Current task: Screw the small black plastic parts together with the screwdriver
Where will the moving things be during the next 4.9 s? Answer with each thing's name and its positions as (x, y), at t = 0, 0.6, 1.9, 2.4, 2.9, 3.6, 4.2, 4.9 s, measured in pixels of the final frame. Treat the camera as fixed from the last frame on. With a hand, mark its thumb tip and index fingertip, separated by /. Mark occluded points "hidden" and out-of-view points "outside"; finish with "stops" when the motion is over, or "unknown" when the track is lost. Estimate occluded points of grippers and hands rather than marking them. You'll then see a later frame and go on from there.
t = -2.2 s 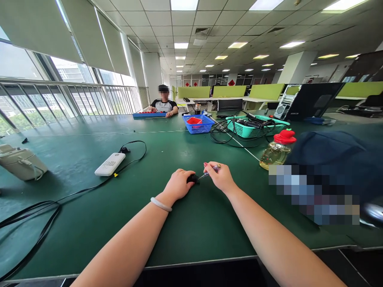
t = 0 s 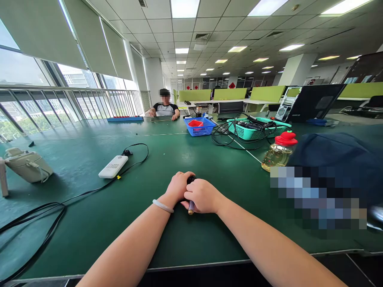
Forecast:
slim clear-handled screwdriver: (191, 206) (211, 174) (205, 180) (207, 177) (203, 186) (208, 179) (213, 173) (212, 170)
right hand: (182, 200)/(190, 200) (204, 166)/(204, 179) (193, 180)/(201, 185) (198, 171)/(203, 181) (192, 180)/(200, 190) (198, 172)/(207, 185) (208, 163)/(209, 178) (213, 157)/(209, 170)

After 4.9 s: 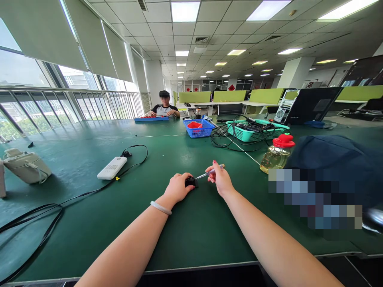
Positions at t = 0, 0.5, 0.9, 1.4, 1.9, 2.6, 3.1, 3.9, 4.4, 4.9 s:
slim clear-handled screwdriver: (211, 171) (209, 172) (207, 173) (205, 173) (207, 172) (198, 175) (197, 175) (205, 171) (205, 168) (211, 167)
left hand: (193, 187)/(193, 178) (193, 187)/(193, 179) (193, 187)/(193, 179) (192, 187)/(193, 179) (190, 187)/(193, 178) (188, 188)/(193, 176) (189, 188)/(194, 179) (189, 188)/(195, 176) (182, 181)/(192, 172) (187, 179)/(188, 176)
right hand: (211, 159)/(208, 172) (208, 165)/(210, 169) (206, 168)/(210, 166) (209, 169)/(210, 167) (211, 163)/(212, 163) (198, 174)/(193, 167) (196, 175)/(192, 170) (206, 167)/(206, 160) (208, 165)/(209, 159) (213, 161)/(216, 156)

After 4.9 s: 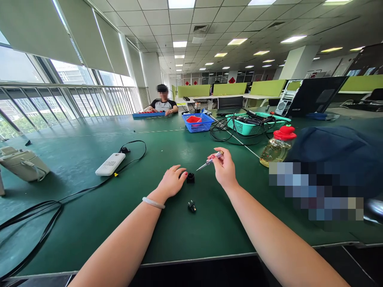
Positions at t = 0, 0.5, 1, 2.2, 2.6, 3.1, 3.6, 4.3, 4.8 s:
black plastic adapter housing: (190, 178) (163, 185) (133, 194) (107, 192) stops
small black plug insert with metal prongs: (191, 206) hidden hidden (98, 186) hidden hidden hidden hidden hidden
left hand: (185, 174)/(186, 171) (204, 202)/(202, 194) (136, 195)/(136, 191) (102, 184)/(106, 179) (105, 187)/(108, 185) (100, 186)/(107, 183) (100, 184)/(105, 179) (102, 187)/(109, 183) (98, 182)/(103, 180)

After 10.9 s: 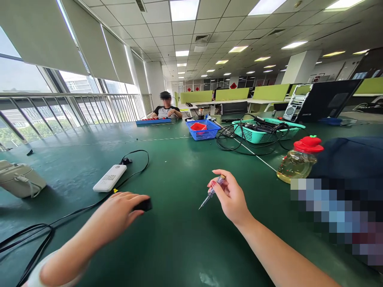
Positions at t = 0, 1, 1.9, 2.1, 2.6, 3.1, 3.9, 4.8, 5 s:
slim clear-handled screwdriver: (212, 193) (200, 209) (200, 223) (200, 219) (200, 217) (200, 218) (203, 205) (203, 195) (202, 189)
black plastic adapter housing: (144, 206) (200, 194) (200, 194) (200, 194) (200, 194) (200, 194) (200, 193) (199, 192) (198, 190)
left hand: (142, 210)/(147, 199) (202, 200)/(204, 189) (202, 201)/(204, 190) (202, 201)/(204, 190) (202, 200)/(204, 190) (202, 200)/(204, 189) (201, 199)/(204, 191) (199, 197)/(202, 189) (199, 195)/(201, 189)
right hand: (213, 181)/(212, 173) (207, 232)/(191, 236) (198, 245)/(196, 252) (199, 240)/(193, 245) (198, 244)/(190, 246) (200, 245)/(191, 247) (205, 237)/(204, 242) (206, 214)/(194, 218) (214, 198)/(201, 198)

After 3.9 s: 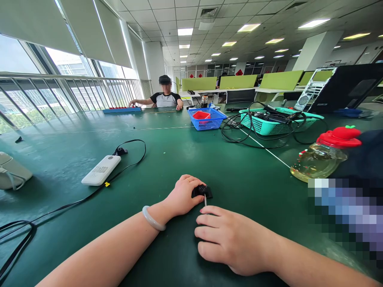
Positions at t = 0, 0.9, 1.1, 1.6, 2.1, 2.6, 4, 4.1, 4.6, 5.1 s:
slim clear-handled screwdriver: (206, 207) (207, 198) (207, 190) (220, 196) (228, 176) (233, 170) (226, 176) (226, 177) (224, 180) (222, 186)
left hand: (202, 198)/(206, 188) (201, 195)/(205, 187) (201, 193)/(203, 186) (200, 193)/(203, 183) (200, 193)/(203, 180) (200, 193)/(203, 178) (201, 196)/(206, 183) stops
right hand: (208, 247)/(207, 252) (211, 222)/(196, 226) (221, 202)/(205, 203) (218, 198)/(216, 201) (231, 169)/(234, 169) (240, 163)/(244, 165) (228, 171)/(228, 165) (227, 173)/(227, 165) (222, 180)/(222, 169) (217, 189)/(217, 182)

